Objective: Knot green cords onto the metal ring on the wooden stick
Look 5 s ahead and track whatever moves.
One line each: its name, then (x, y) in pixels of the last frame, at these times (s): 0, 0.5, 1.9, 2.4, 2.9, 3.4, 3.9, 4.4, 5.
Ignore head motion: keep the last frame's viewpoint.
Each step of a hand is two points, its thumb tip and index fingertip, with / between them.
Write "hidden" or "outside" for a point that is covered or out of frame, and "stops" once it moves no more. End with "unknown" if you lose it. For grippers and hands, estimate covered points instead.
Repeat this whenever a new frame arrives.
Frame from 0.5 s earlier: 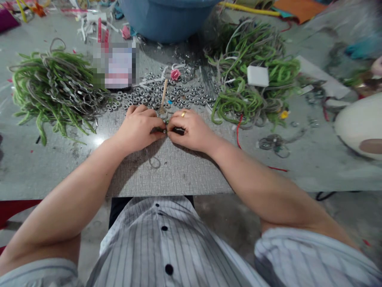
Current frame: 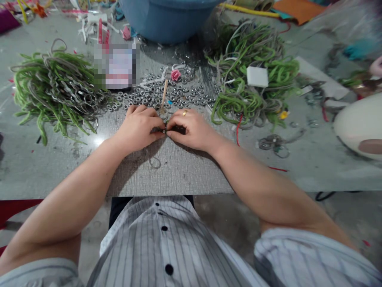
left hand: (163, 132)/(161, 131) (162, 134)/(161, 131) (136, 130)/(137, 132) (128, 126)/(130, 130) (127, 115)/(135, 110) (157, 132)/(163, 126) (161, 133)/(161, 132) (160, 133)/(155, 135) (160, 130)/(163, 130)
right hand: (167, 132)/(168, 133) (179, 119)/(179, 121) (192, 125)/(188, 127) (203, 118)/(198, 121) (195, 115)/(184, 116) (177, 149)/(170, 150) (171, 131)/(171, 134) (164, 127)/(162, 128) (167, 135)/(165, 133)

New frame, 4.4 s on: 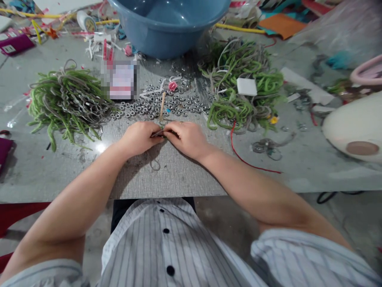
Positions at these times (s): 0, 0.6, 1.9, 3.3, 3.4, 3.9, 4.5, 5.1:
left hand: (160, 138)/(155, 141) (160, 136)/(163, 136) (160, 136)/(163, 134) (163, 125)/(159, 133) (161, 120)/(156, 132) (160, 119)/(155, 131) (164, 119)/(161, 132) (166, 134)/(171, 113)
right hand: (164, 133)/(162, 134) (166, 140)/(165, 139) (167, 135)/(167, 138) (175, 142)/(163, 119) (175, 132)/(166, 125) (163, 154)/(167, 153) (160, 145)/(161, 149) (173, 122)/(172, 123)

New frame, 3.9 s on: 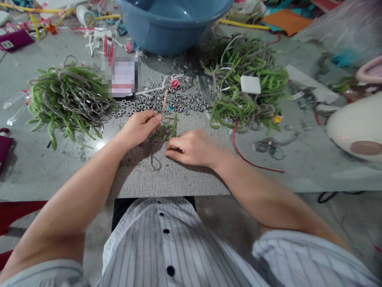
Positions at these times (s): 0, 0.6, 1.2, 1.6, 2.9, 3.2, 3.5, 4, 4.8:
left hand: (162, 117)/(157, 129) (166, 117)/(163, 130) (168, 132)/(173, 111) (165, 131)/(172, 110) (159, 130)/(163, 133) (159, 135)/(163, 136) (160, 139)/(162, 139) (159, 135)/(162, 138) (159, 135)/(162, 131)
right hand: (165, 153)/(168, 151) (162, 144)/(163, 147) (175, 121)/(174, 121) (167, 127)/(167, 126) (161, 139)/(165, 136) (164, 139)/(165, 137) (165, 137)/(167, 136) (164, 140)/(165, 143) (160, 167)/(161, 166)

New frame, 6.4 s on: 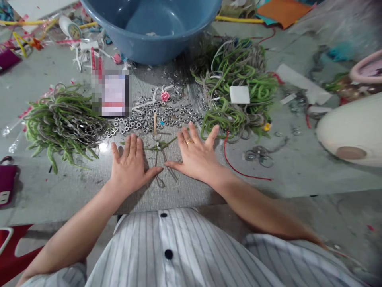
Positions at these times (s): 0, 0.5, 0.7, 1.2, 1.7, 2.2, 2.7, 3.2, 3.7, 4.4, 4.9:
left hand: (160, 165)/(139, 138) (154, 160)/(135, 136) (149, 150)/(150, 139) (149, 152)/(150, 156) (156, 157)/(149, 153) (152, 159)/(149, 160) (151, 167)/(147, 168) (146, 159)/(149, 152) (156, 160)/(148, 157) (151, 166)/(147, 169) (156, 166)/(147, 168)
right hand: (164, 158)/(177, 132) (176, 144)/(183, 129) (170, 147)/(166, 139) (168, 149)/(166, 151) (161, 153)/(166, 150) (166, 152)/(166, 152) (172, 162)/(171, 163) (169, 153)/(166, 150) (163, 159)/(169, 152) (172, 162)/(173, 162) (170, 164)/(172, 165)

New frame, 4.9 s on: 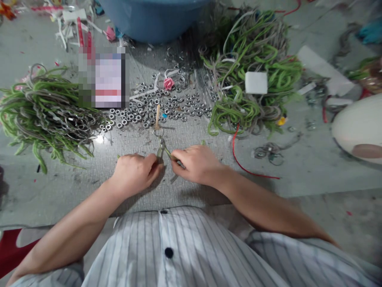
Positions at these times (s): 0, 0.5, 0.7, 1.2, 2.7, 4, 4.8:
left hand: (157, 164)/(147, 166) (143, 158)/(149, 146) (149, 156)/(147, 151) (150, 158)/(145, 159) (156, 162)/(146, 164) (142, 149)/(141, 150) (137, 152)/(144, 143)
right hand: (172, 161)/(174, 161) (176, 149)/(172, 146) (169, 153)/(172, 148) (172, 157)/(174, 156) (177, 166)/(180, 168) (161, 161)/(158, 149) (165, 154)/(165, 153)

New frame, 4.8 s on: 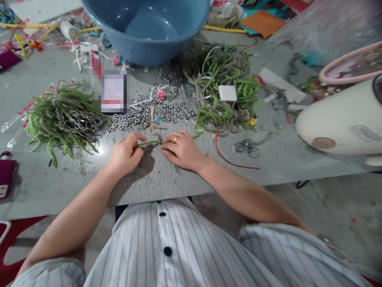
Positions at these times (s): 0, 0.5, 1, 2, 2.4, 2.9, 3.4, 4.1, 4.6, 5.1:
left hand: (137, 147)/(143, 141) (134, 141)/(140, 137) (147, 147)/(150, 141) (148, 149)/(155, 140) (148, 150)/(153, 141) (148, 150)/(153, 142) (147, 150)/(150, 145) (146, 151)/(149, 148) (146, 155)/(152, 152) (147, 154)/(154, 151)
right hand: (161, 150)/(161, 150) (171, 134)/(168, 130) (176, 132)/(171, 133) (163, 147)/(158, 146) (168, 141)/(161, 140) (171, 139)/(164, 134) (151, 155)/(148, 148) (153, 155)/(152, 148) (154, 152)/(161, 152) (152, 151)/(161, 151)

